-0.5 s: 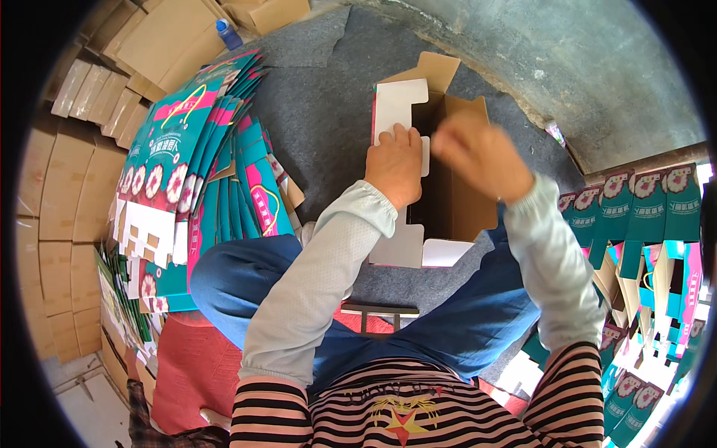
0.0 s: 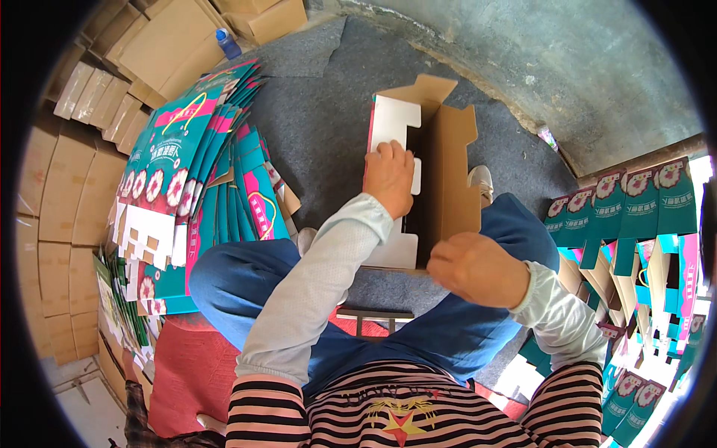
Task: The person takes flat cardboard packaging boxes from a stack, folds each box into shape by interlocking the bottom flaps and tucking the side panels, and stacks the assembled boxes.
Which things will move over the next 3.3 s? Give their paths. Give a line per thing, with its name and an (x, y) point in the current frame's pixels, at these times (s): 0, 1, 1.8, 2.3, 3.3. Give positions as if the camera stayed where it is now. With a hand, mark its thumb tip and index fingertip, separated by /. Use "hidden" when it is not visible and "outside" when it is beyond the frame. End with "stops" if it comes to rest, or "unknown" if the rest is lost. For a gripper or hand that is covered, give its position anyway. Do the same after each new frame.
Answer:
teal and pink cardboard box with white flaps: (423, 183) (416, 180) (401, 205) (402, 214) (402, 214)
left hand: (401, 190)/(404, 151) (450, 267)/(443, 240) (346, 260)/(355, 238) (372, 269)/(366, 246) (385, 269)/(378, 238)
right hand: (441, 276)/(444, 267) (434, 114)/(441, 110) (499, 192)/(499, 200) (499, 197)/(483, 203) (461, 241)/(446, 208)

